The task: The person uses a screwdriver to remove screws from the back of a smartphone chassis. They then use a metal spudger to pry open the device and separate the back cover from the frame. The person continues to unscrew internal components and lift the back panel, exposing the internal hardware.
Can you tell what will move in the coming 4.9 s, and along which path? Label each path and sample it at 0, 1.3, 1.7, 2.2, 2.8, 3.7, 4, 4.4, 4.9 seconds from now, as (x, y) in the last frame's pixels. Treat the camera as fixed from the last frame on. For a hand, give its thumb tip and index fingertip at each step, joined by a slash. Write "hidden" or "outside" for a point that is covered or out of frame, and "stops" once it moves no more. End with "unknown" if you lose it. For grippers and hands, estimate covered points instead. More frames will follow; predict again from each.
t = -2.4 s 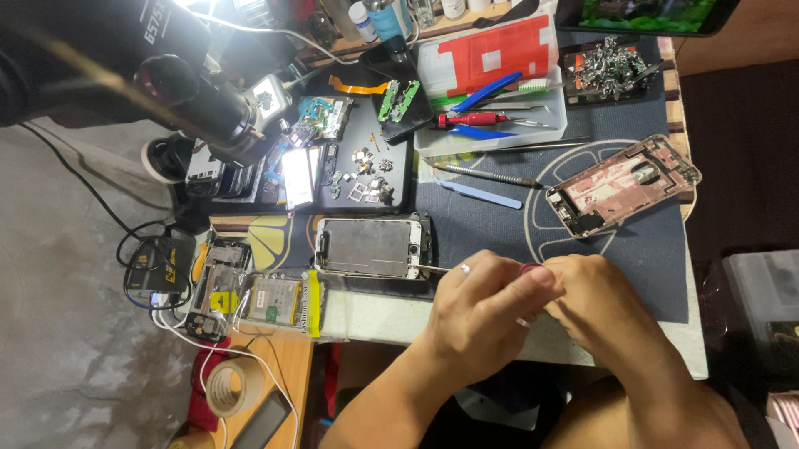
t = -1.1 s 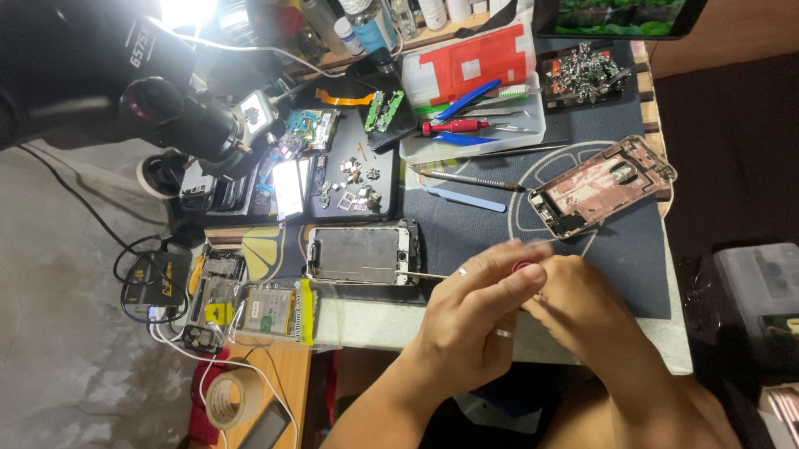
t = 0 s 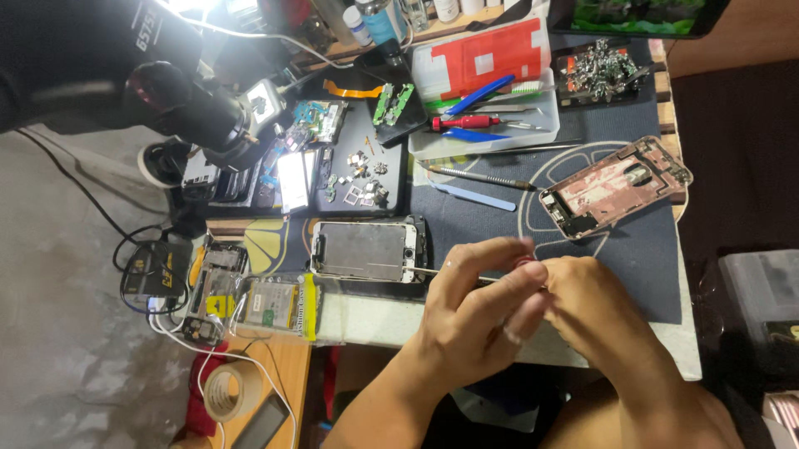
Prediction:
gray precision screwdriver with red cap: (523, 263) (514, 263) (517, 263) (521, 265) (500, 265) (428, 234) (425, 237) (423, 241) (426, 248)
white phone screen assembly with metal backplate: (428, 271) (428, 274) (429, 276) (432, 273) (490, 286) (473, 276) (471, 277) (470, 281) (466, 283)
left hand: (541, 297)/(532, 265) (543, 291)/(526, 259) (524, 289)/(522, 266) (525, 292)/(526, 269) (527, 281)/(493, 254) (432, 236)/(386, 210) (430, 240)/(384, 214) (429, 241)/(383, 217) (438, 249)/(390, 224)
right hand: (521, 293)/(531, 292) (520, 289)/(529, 292) (529, 308)/(523, 298) (526, 306)/(524, 307) (518, 302)/(507, 284) (502, 283)/(501, 263) (503, 278)/(502, 267) (503, 273)/(501, 260) (486, 276)/(491, 264)

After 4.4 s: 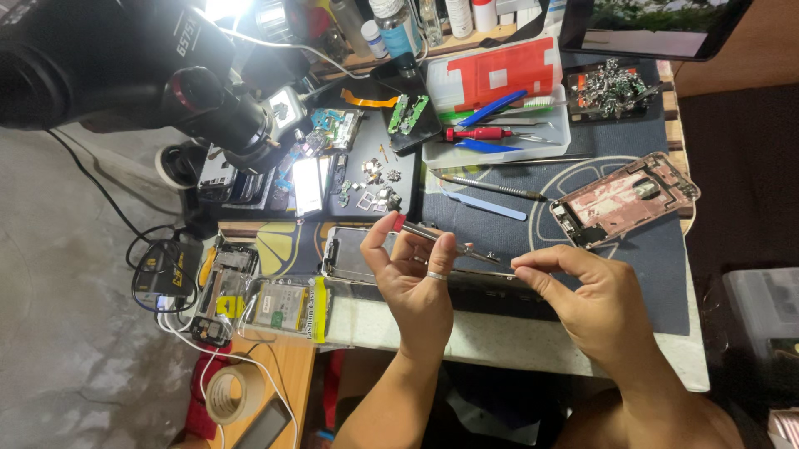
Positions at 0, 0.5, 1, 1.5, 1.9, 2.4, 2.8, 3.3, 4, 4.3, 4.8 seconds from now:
gray precision screwdriver with red cap: (442, 239) (446, 246) (445, 244) (416, 256) (404, 297) (423, 305) (441, 304) (417, 301) (428, 263) (431, 263) (446, 261)
white phone screen assembly with metal backplate: (487, 281) (485, 282) (488, 284) (497, 282) (502, 258) (515, 248) (490, 260) (566, 308) (554, 322) stops
left hand: (448, 240)/(402, 215) (458, 248)/(411, 221) (452, 247)/(404, 220) (426, 257)/(376, 230) (404, 294)/(366, 267) (422, 304)/(391, 273) (441, 301)/(410, 269) (411, 299)/(383, 270) (437, 270)/(407, 256) (441, 268)/(411, 253) (451, 277)/(443, 254)
right hand: (521, 274)/(518, 261) (504, 276)/(509, 265) (611, 236)/(617, 217) (536, 289)/(527, 271) (546, 269)/(538, 259) (557, 271)/(552, 253) (524, 286)/(524, 269) (597, 283)/(586, 280) (582, 301)/(593, 290) stops

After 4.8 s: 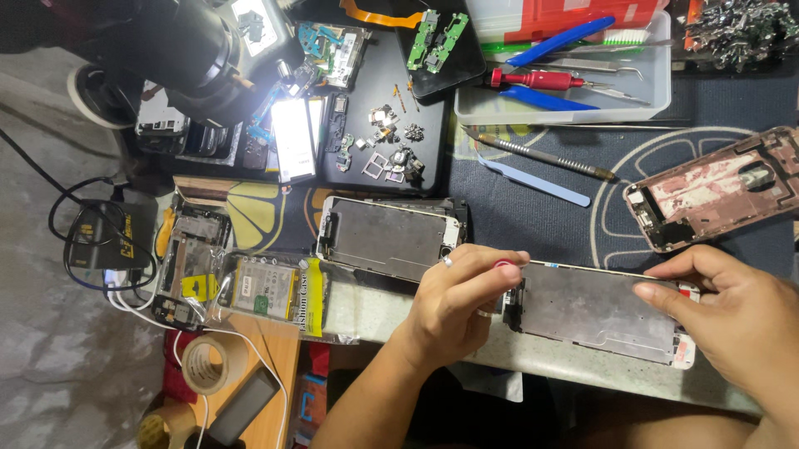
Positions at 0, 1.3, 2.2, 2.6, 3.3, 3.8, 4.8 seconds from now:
gray precision screwdriver with red cap: (504, 267) (494, 270) (496, 271) (496, 270) (498, 269) (501, 274) (512, 291)
white phone screen assembly with metal backplate: (601, 314) (600, 317) (601, 318) (599, 318) (596, 316) (588, 317) (571, 314)
left hand: (504, 283)/(510, 267) (503, 276)/(489, 269) (491, 277)/(492, 269) (497, 278)/(496, 269) (497, 279)/(493, 273) (526, 283)/(512, 278) (531, 300)/(516, 294)
right hand: (640, 291)/(652, 279) (639, 296)/(649, 285) (638, 296)/(648, 286) (637, 296)/(648, 286) (640, 297)/(651, 287) (630, 305)/(647, 291) (559, 353)/(563, 270)

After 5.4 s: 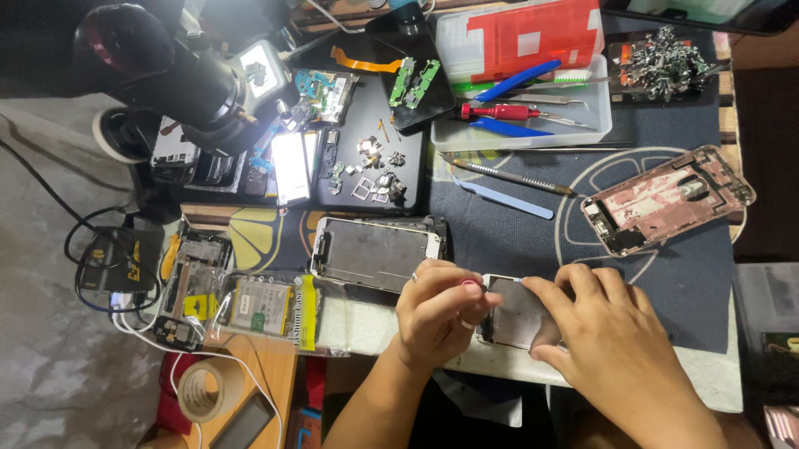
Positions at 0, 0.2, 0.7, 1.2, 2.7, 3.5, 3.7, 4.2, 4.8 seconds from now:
gray precision screwdriver with red cap: (473, 286) (479, 284) (477, 282) (466, 275) (460, 274) (430, 289) (436, 292) (445, 295) (433, 289)
white phone screen assembly with metal backplate: (539, 318) (541, 317) (540, 318) (540, 317) (535, 326) (560, 321) (560, 319) (555, 322) (553, 317)
left hand: (500, 291)/(475, 280) (492, 294)/(485, 285) (481, 286)/(473, 277) (482, 277)/(456, 266) (470, 286)/(421, 258) (442, 288)/(402, 283) (445, 291)/(410, 284) (461, 295)/(436, 284) (442, 285)/(407, 277)
right hand: (534, 353)/(535, 279) (536, 351)/(536, 278) (539, 355)/(536, 281) (535, 355)/(536, 280) (520, 304)/(515, 285) (506, 412)/(491, 345) (504, 413)/(489, 344) (504, 410)/(485, 346) (508, 415)/(498, 362)

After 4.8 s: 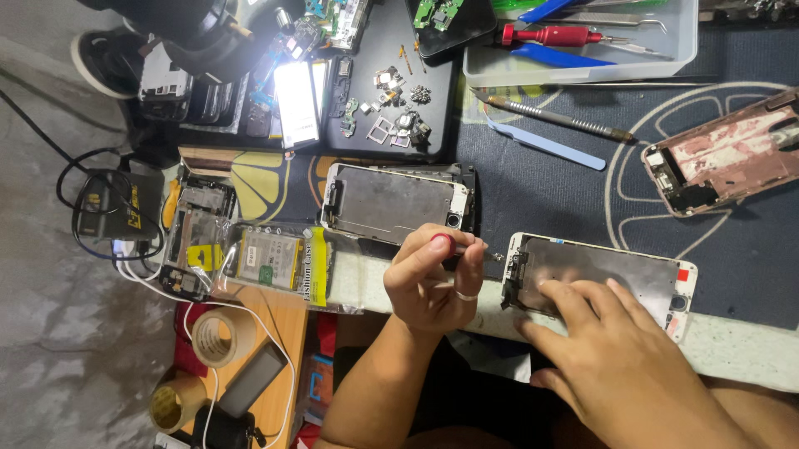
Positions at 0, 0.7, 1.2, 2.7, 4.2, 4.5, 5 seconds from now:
gray precision screwdriver with red cap: (466, 249) (443, 271) (452, 287) (455, 290) (447, 280) (433, 274) (418, 265)
white phone screen assembly with metal backplate: (598, 279) (603, 277) (603, 276) (603, 277) (596, 280) (594, 274) (613, 251)
left hand: (476, 245)/(437, 237) (455, 265)/(409, 263) (455, 289)/(409, 284) (457, 285)/(415, 287) (441, 276)/(396, 267) (421, 271)/(376, 258) (395, 271)/(354, 252)
right hand: (537, 379)/(529, 325) (542, 361)/(520, 286) (547, 355)/(536, 293) (592, 318)/(582, 296) (624, 332)/(622, 238) (629, 330)/(618, 263) (634, 266)/(629, 238)

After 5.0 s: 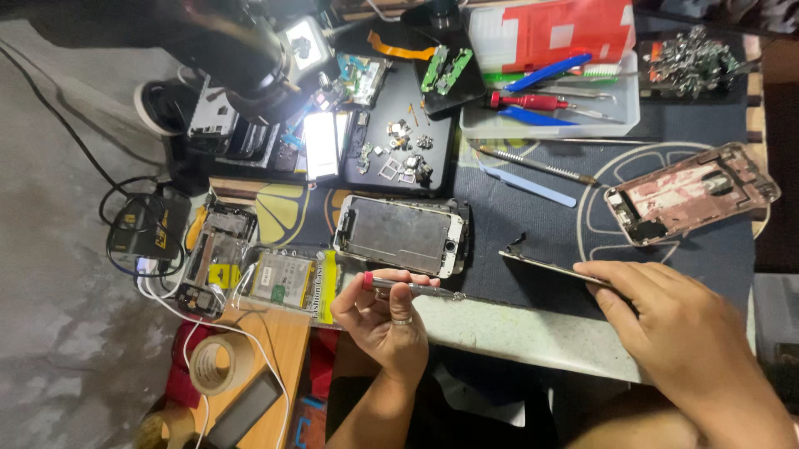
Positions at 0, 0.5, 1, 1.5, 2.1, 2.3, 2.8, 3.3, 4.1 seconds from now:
gray precision screwdriver with red cap: (418, 289) (416, 293) (460, 285) (408, 283) (430, 302) (430, 302) (463, 311) (458, 301) (448, 303)
white phone screen assembly with metal backplate: (577, 282) (555, 291) (541, 298) stops
left hand: (399, 293)/(365, 277) (398, 300)/(359, 279) (453, 286)/(415, 261) (387, 287)/(351, 270) (429, 310)/(382, 304) (431, 310)/(386, 304) (469, 315)/(474, 314) (476, 307)/(452, 298) (434, 296)/(428, 304)
right hand: (594, 293)/(589, 271) (568, 298)/(561, 268) (561, 317)/(557, 294) (564, 319)/(559, 297) (564, 321)/(556, 295) (567, 321)/(555, 298) (566, 324)/(553, 301) (566, 324)/(554, 301) (560, 322)/(554, 296)

